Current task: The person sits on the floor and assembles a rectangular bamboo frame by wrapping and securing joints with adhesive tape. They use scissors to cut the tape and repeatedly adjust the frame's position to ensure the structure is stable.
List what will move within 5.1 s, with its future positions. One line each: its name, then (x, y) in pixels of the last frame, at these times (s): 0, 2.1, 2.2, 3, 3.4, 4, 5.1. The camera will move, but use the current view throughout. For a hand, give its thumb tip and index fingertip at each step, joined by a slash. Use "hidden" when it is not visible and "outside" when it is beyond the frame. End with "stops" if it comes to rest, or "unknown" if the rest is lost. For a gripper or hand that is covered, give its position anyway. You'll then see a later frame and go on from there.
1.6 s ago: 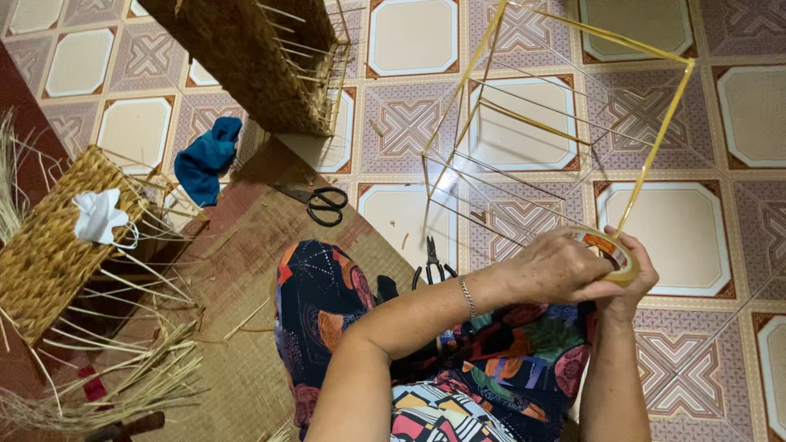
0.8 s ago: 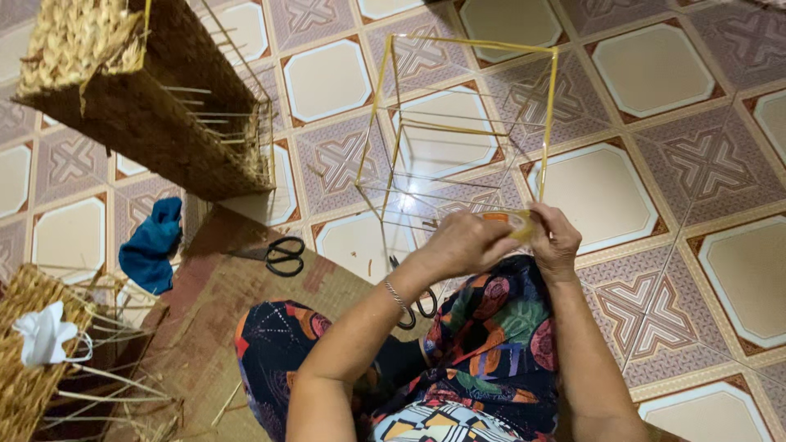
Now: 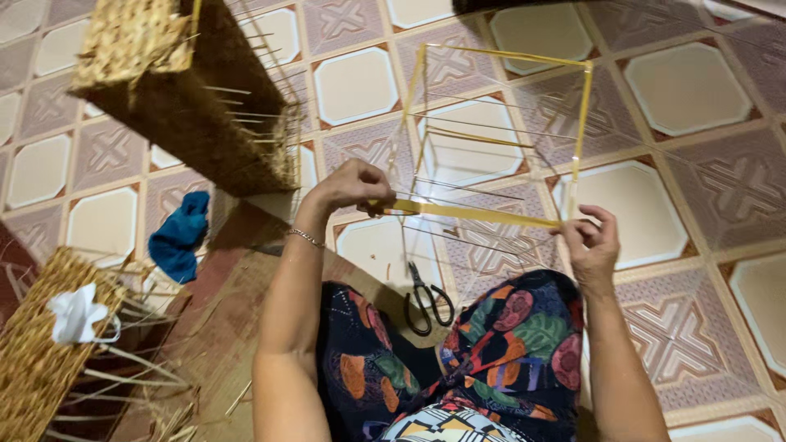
rectangular wire frame with yellow tape: (491, 153) (526, 138) (525, 138) (518, 131) (517, 124) (518, 128) (518, 149)
roll of yellow tape with orange core: (391, 205) (417, 231) (417, 233) (417, 233) (421, 231) (424, 234) (389, 223)
black-handled scissors with short blades: (426, 301) (426, 301) (426, 301) (419, 294) (438, 265) (417, 250) (418, 297)
left hand: (389, 194)/(386, 201) (436, 212)/(446, 198) (432, 213)/(436, 192) (437, 218)/(438, 211) (441, 213)/(440, 209) (440, 214)/(441, 211) (439, 220)/(437, 219)
right hand: (565, 224)/(582, 209) (599, 229)/(603, 227) (494, 260)/(496, 257) (436, 305)/(445, 296) (496, 292)/(507, 260) (479, 267)/(472, 234) (416, 304)/(427, 299)

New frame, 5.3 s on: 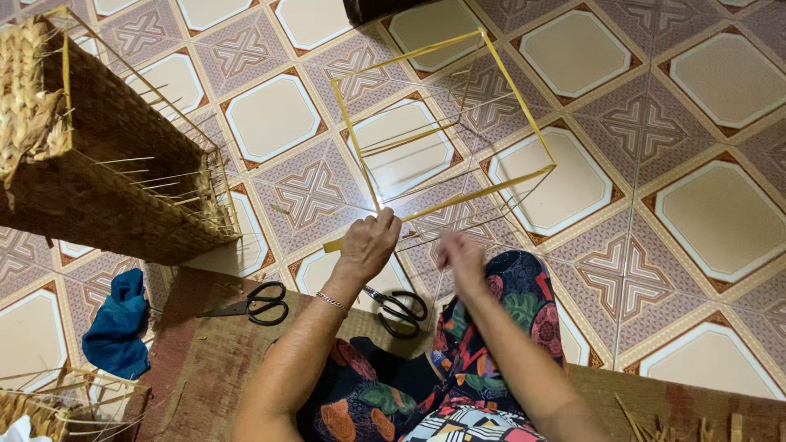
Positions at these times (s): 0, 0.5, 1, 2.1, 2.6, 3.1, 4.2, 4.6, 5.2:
rectangular wire frame with yellow tape: (442, 145) (445, 151) (436, 151) (440, 148) (438, 144) (433, 145) (425, 134) (422, 125) (418, 125)
black-handled scissors with short blades: (397, 309) (397, 309) (397, 309) (397, 309) (397, 309) (397, 309) (386, 297) (423, 293) (425, 262)
left hand: (388, 230)/(388, 228) (391, 233)/(392, 231) (407, 240)/(396, 241) (416, 247)/(404, 244) (412, 234)/(397, 234) (403, 234)/(408, 222) (398, 229)/(386, 236) (386, 229)/(388, 224) (390, 225)/(387, 228)
right hand: (442, 232)/(438, 238) (471, 192)/(462, 191) (516, 170)/(507, 171) (535, 156)/(531, 160) (485, 179)/(480, 187) (422, 208)/(419, 208) (393, 311)/(398, 292) (420, 293)/(418, 278) (434, 262)/(433, 278)

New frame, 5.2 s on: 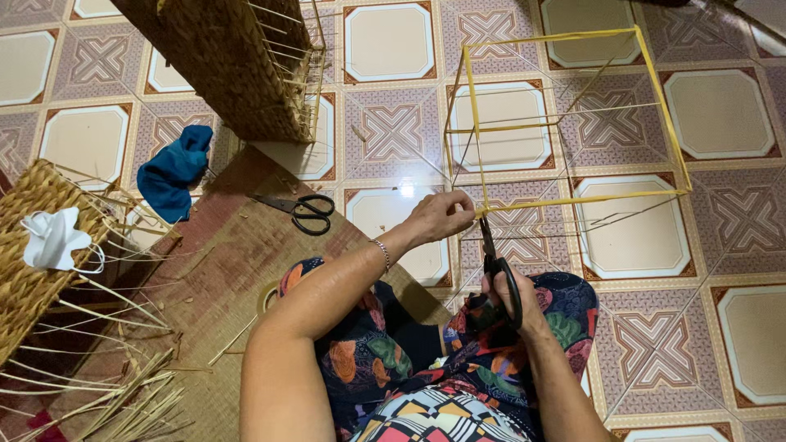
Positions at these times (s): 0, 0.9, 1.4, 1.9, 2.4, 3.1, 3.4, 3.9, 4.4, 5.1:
rectangular wire frame with yellow tape: (567, 138) (572, 148) (572, 148) (572, 148) (572, 148) (572, 148) (572, 148) (557, 157) (566, 153) (574, 150)
roll of yellow tape with orange core: hidden hidden (410, 231) (442, 231) (442, 216) (443, 197) (431, 167) (447, 153) (443, 160) (451, 150)
black-handled scissors with short blades: (496, 270) (434, 267) (429, 275) (448, 281) stops
left hand: (472, 218)/(466, 219) (440, 196)/(433, 195) (437, 211)/(430, 211) (464, 224)/(457, 221) (469, 236)/(464, 220) (419, 187)/(434, 182) (416, 152)/(424, 154) (473, 134)/(457, 141) (478, 146)/(452, 140) (487, 133)/(455, 126)
right hand: (500, 273)/(486, 287) (431, 287)/(445, 257) (429, 287)/(432, 272) (481, 235)/(484, 222) (476, 233)/(478, 232) (535, 166)/(532, 170) (633, 116)/(632, 121) (647, 128)/(650, 126) (651, 120)/(653, 125) (651, 128)/(656, 130)

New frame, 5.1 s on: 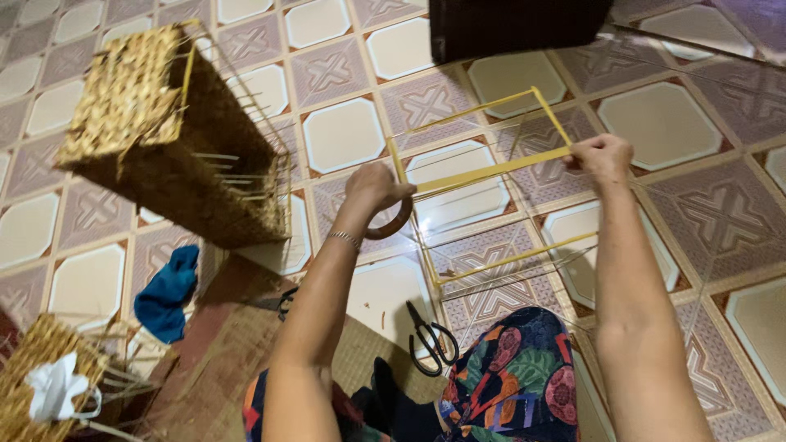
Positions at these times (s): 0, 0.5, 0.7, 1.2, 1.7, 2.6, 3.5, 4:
roll of yellow tape with orange core: (387, 215) (389, 231) (387, 229) (386, 226) (368, 212) (370, 212) (395, 216) (402, 237)
left hand: (414, 192)/(386, 192) (416, 208)/(390, 197) (415, 206)/(391, 203) (411, 200)/(391, 205) (407, 198)/(415, 196) (421, 194)/(412, 196) (382, 216)/(383, 221) (411, 219)/(401, 236)
right hand: (572, 147)/(577, 149) (571, 143)/(579, 144) (570, 143)/(578, 144) (570, 142)/(577, 144) (561, 149)/(556, 145) (483, 175)/(494, 176) (419, 192)/(428, 191) (418, 185)/(433, 188)

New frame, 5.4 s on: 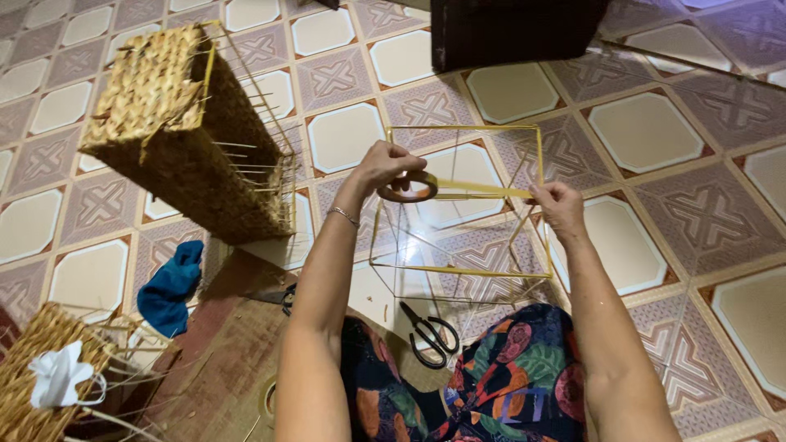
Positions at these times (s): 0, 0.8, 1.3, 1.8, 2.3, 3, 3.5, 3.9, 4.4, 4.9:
rectangular wire frame with yellow tape: (464, 211) (465, 208) (467, 205) (465, 209) (491, 201) (502, 202) (503, 196) (506, 188) (451, 182) (469, 212)
roll of yellow tape with orange core: (408, 187) (360, 200) (368, 191) (345, 191) (373, 208) (381, 222) (402, 236) (417, 237) (451, 169) (482, 197)
left hand: (421, 163)/(415, 173) (394, 194)/(360, 184) (392, 188)/(375, 173) (396, 195)/(386, 194) (428, 203)/(419, 207) (420, 219)/(405, 193) (392, 222)/(393, 236) (426, 222)/(411, 237) (432, 164)/(442, 170) (480, 178)/(483, 184)
right hand: (534, 188)/(534, 193) (541, 188)/(543, 194) (541, 185)/(550, 185) (534, 192)/(537, 196) (540, 169)/(546, 176) (425, 214)/(423, 205) (420, 214)/(431, 217) (435, 195)/(440, 200) (517, 139)/(516, 139) (532, 189)/(537, 194)

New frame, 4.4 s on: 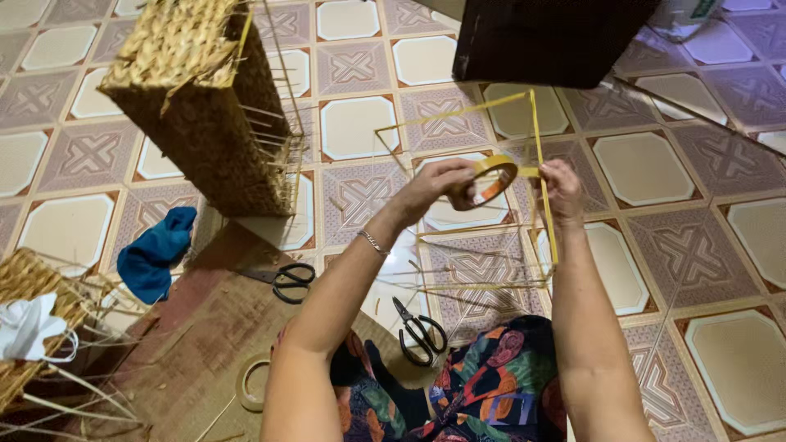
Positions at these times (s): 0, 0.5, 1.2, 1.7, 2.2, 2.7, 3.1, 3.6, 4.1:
rectangular wire frame with yellow tape: (473, 196) (481, 229) (481, 229) (487, 225) (482, 221) (476, 216) (467, 183) (441, 175) (446, 173)
roll of yellow tape with orange core: (484, 182) (502, 215) (374, 193) (355, 195) (357, 196) (353, 185) (355, 201) (359, 230) (392, 237)
left hand: (467, 174)/(474, 182) (505, 196)/(504, 204) (402, 186)/(385, 187) (406, 198)/(380, 188) (408, 194)/(403, 198) (405, 186)/(399, 189) (409, 190)/(404, 190) (417, 205)/(401, 207) (409, 217)/(392, 210)
right hand: (544, 167)/(543, 167) (546, 217)/(550, 223) (555, 227)/(557, 229) (560, 226)/(564, 229) (548, 224)/(552, 217) (542, 203)/(555, 210) (554, 197)/(558, 196) (423, 340)/(421, 328) (421, 344)/(424, 320)

